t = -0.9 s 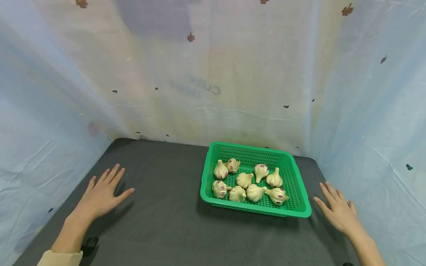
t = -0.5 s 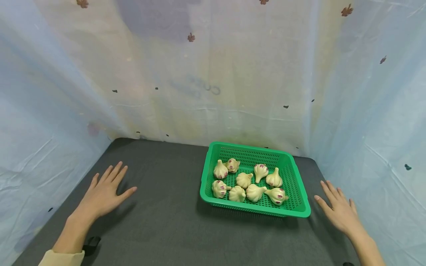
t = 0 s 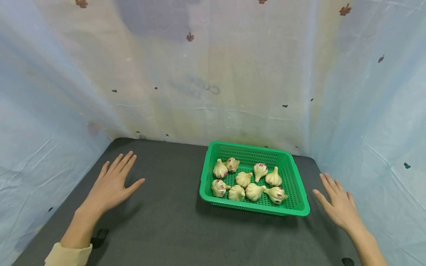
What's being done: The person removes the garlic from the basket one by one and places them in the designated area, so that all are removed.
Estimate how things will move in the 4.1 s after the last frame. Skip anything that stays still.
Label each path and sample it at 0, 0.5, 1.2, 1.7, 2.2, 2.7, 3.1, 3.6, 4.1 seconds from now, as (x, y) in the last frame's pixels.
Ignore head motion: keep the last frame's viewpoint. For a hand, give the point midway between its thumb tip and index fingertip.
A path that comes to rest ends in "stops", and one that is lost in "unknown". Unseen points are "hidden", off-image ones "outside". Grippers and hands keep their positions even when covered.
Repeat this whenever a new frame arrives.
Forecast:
left hand: (136, 168) (156, 162) (190, 167) (209, 172) (222, 179) (224, 185) (220, 190) (222, 191) (223, 185)
right hand: (316, 183) (306, 185) (293, 194) stops

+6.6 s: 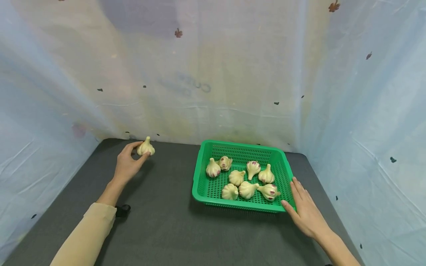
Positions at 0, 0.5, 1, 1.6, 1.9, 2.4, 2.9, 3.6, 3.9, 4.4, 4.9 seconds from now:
garlic bulb: (146, 149) (129, 149) (120, 154) stops
left hand: (142, 148) (125, 148) (116, 152) (115, 155) (114, 156) (113, 155) (113, 147) (145, 141) (163, 143) (192, 154) (218, 171)

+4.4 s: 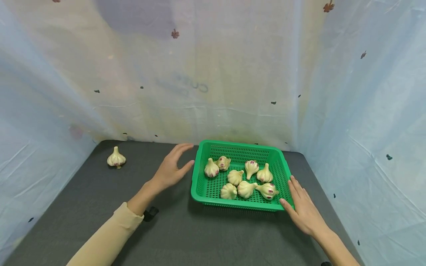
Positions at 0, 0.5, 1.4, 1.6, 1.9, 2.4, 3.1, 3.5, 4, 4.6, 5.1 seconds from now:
garlic bulb: (228, 191) (228, 191) (228, 191) (228, 191) (230, 192) (230, 191) (232, 181) (228, 171) (214, 156) (188, 151) (167, 154)
left hand: (190, 155) (217, 171) (227, 190) (229, 192) (230, 192) (229, 192) (230, 181) (226, 171) (210, 157) (185, 153) (163, 154)

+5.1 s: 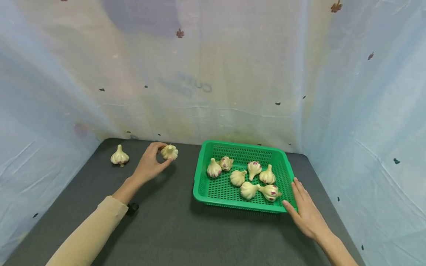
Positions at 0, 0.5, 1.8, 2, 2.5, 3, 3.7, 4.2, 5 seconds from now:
garlic bulb: (170, 153) (150, 151) (137, 157) stops
left hand: (166, 153) (147, 152) (134, 157) (134, 156) (133, 151) (145, 140) (191, 150) (215, 164) (235, 172)

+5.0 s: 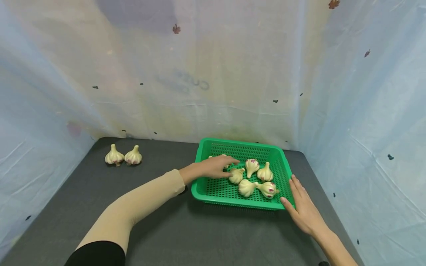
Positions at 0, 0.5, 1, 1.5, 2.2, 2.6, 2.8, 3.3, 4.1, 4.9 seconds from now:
garlic bulb: (236, 176) (236, 176) (236, 175) (236, 176) (237, 175) (237, 175) (238, 172) (233, 164) (209, 151) (173, 150)
left hand: (234, 170) (234, 175) (233, 176) (233, 177) (234, 177) (234, 175) (234, 173) (228, 166) (203, 154) (168, 151)

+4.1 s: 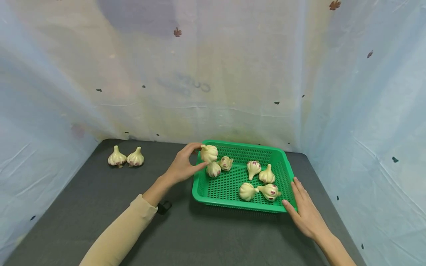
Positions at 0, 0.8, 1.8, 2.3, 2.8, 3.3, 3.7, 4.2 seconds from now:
garlic bulb: (209, 153) (174, 151) (152, 158) stops
left hand: (204, 156) (169, 152) (150, 158) (147, 158) (149, 155) (160, 147) (187, 151) (223, 173)

